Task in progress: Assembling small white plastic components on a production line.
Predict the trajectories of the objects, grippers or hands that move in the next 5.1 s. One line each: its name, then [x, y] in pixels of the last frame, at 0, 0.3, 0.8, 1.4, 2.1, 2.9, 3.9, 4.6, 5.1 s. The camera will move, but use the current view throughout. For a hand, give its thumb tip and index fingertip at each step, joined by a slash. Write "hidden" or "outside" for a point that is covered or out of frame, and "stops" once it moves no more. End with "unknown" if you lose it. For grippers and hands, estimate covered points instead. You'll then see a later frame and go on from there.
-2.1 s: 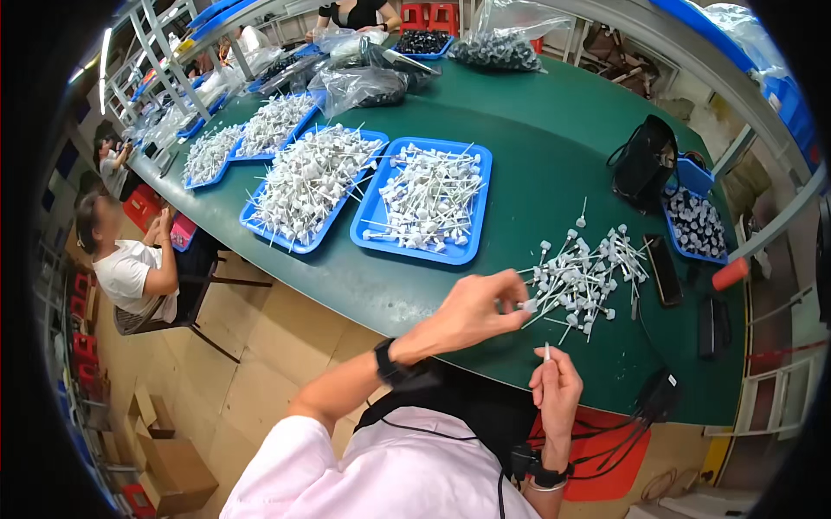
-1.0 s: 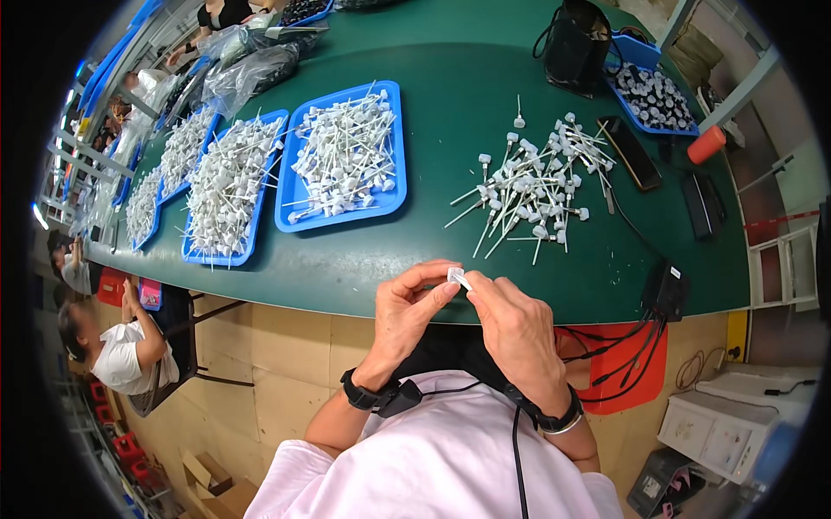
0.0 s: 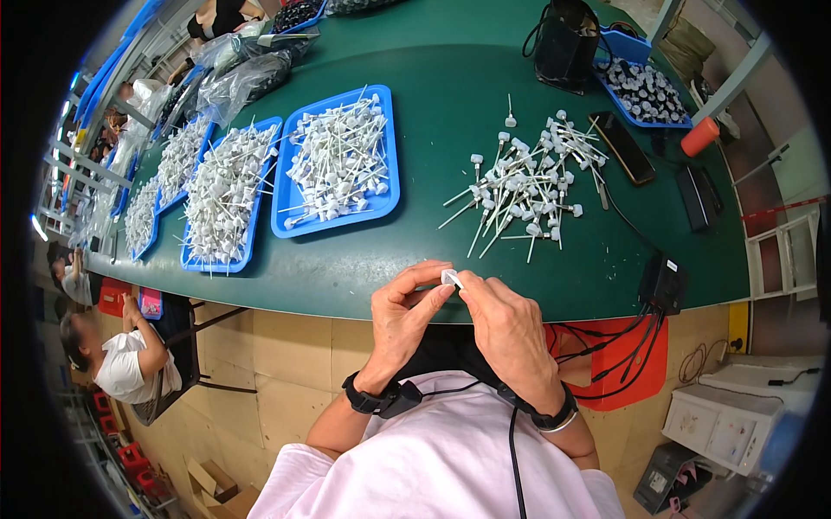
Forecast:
right hand: [467, 294]/[463, 275] [467, 295]/[465, 275] [471, 297]/[470, 284] [468, 290]/[463, 300] [468, 285]/[455, 300] [475, 301]/[474, 291] [474, 294]/[474, 277] stops

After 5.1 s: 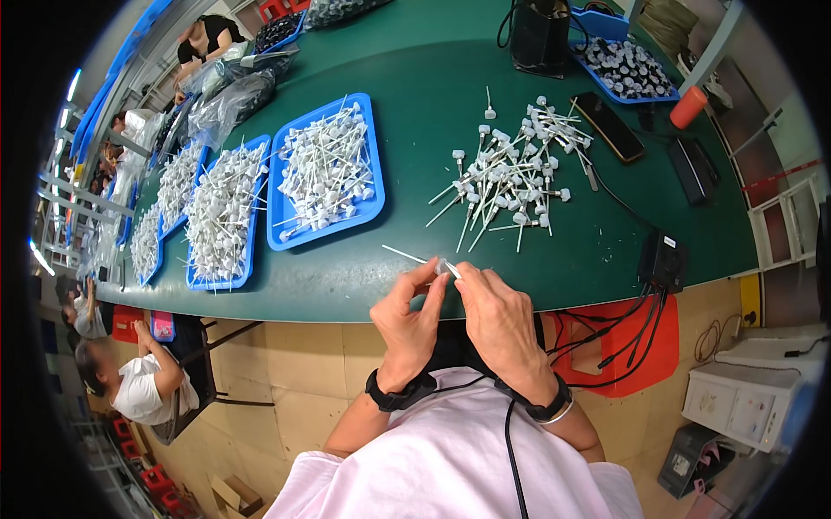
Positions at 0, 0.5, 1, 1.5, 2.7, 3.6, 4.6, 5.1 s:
right hand: [461, 285]/[463, 271] [462, 286]/[464, 277] [463, 284]/[460, 276] [461, 288]/[466, 278] [465, 286]/[453, 286] [469, 288]/[462, 287] [469, 293]/[462, 276] [468, 293]/[467, 285]

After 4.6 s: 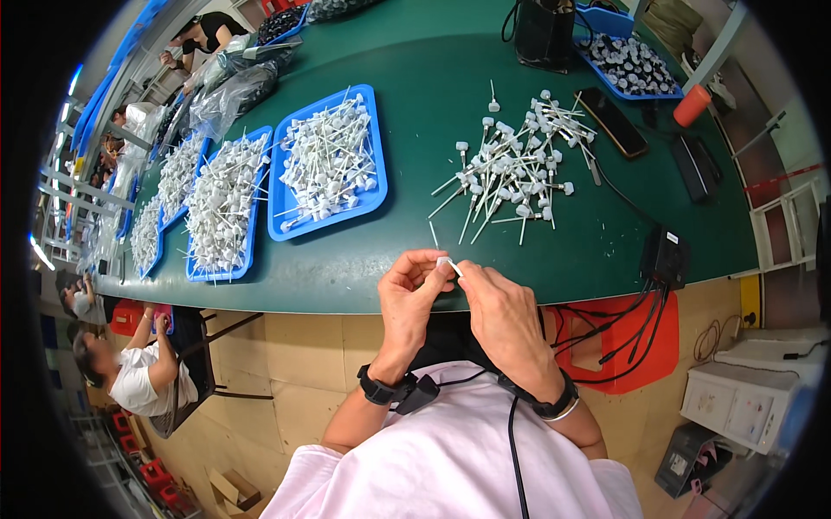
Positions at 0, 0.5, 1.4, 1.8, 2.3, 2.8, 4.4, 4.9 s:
small white-bladed scraper tool: [456, 269] [454, 274] [452, 262] [461, 260] [514, 266] [533, 256] [464, 271] [458, 270]
white plastic pump head with stem: [441, 262] [439, 268] [443, 258] [379, 262] hidden hidden hidden hidden
white plastic pump head with stem: hidden hidden hidden hidden hidden [466, 116] [449, 260] [448, 261]
left hand: [445, 264]/[444, 254] [444, 272]/[441, 262] [445, 267]/[445, 253] [393, 242]/[396, 228] [464, 148]/[449, 150] [470, 126]/[462, 128] [446, 269]/[454, 247] [447, 272]/[451, 252]
right hand: [471, 285]/[464, 267] [469, 285]/[469, 277] [468, 277]/[469, 272] [471, 275]/[471, 262] [520, 277]/[520, 266] [541, 266]/[536, 250] [473, 279]/[471, 263] [471, 282]/[466, 263]

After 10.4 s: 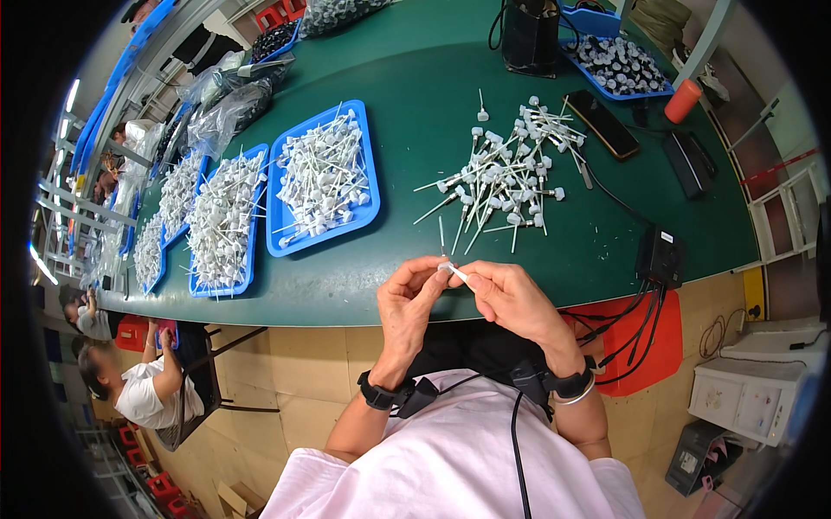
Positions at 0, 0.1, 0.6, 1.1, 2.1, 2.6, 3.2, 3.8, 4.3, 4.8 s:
small white-bladed scraper tool: [461, 275] [461, 274] [460, 276] [475, 277] [463, 279] [465, 288] [552, 227] [537, 162] [514, 91] [345, 5]
white plastic pump head with stem: [444, 266] [445, 265] [443, 264] [444, 265] [447, 265] [451, 283] [442, 271] [445, 274] [444, 275] [434, 278]
left hand: [443, 273]/[440, 258] [444, 273]/[442, 258] [444, 276]/[442, 262] [446, 269]/[445, 253] [448, 274]/[449, 262] [451, 286]/[454, 276] [443, 273]/[445, 265] [451, 284]/[448, 273] [446, 283]/[444, 275] [436, 283]/[436, 275]
right hand: [467, 274]/[456, 286] [468, 275]/[456, 281] [467, 277]/[456, 283] [485, 282]/[473, 284] [471, 283]/[465, 280] [473, 291]/[467, 286] [551, 235]/[539, 243] [564, 223]/[548, 232] [507, 121]/[505, 105] [349, 7]/[354, 15]

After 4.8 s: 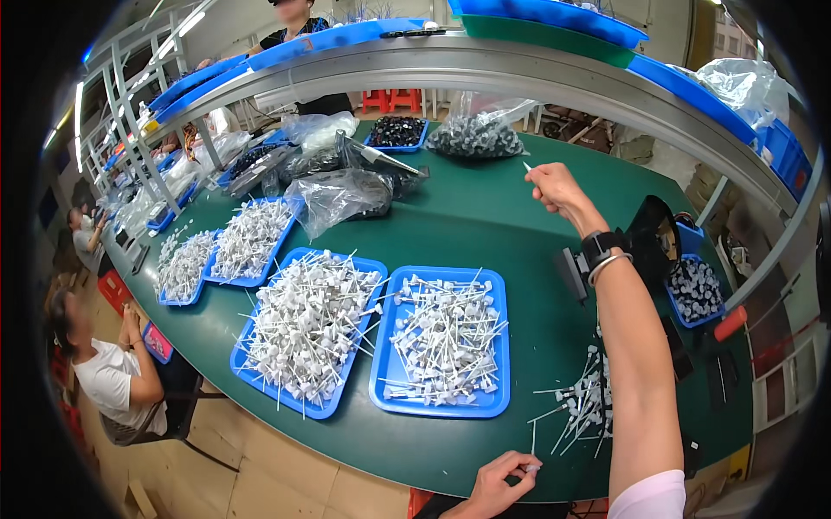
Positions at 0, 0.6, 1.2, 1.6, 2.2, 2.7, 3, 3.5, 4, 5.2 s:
small white-bladed scraper tool: [528, 169] [585, 460] [558, 493] [559, 479] [567, 472] [606, 467] [585, 465] [564, 458] [555, 454] [578, 457]
white plastic pump head with stem: [532, 467] [533, 462] [520, 473] [522, 467] [572, 327] [602, 418] [552, 447] [548, 448] [544, 446] [546, 442]
left hand: [533, 471]/[535, 465] [536, 464]/[539, 458] [523, 474]/[528, 466] [524, 467]/[530, 463] [573, 328]/[574, 325] [605, 409]/[605, 400] [553, 451]/[555, 437] [549, 458]/[548, 440] stops
right hand: [532, 174]/[530, 183] [591, 470]/[577, 458] [564, 503]/[558, 485] [565, 490]/[559, 473] [573, 483]/[569, 467] [602, 478]/[598, 464] [589, 474]/[585, 465] [568, 469]/[569, 452] [562, 472]/[562, 449] [581, 469]/[582, 456]

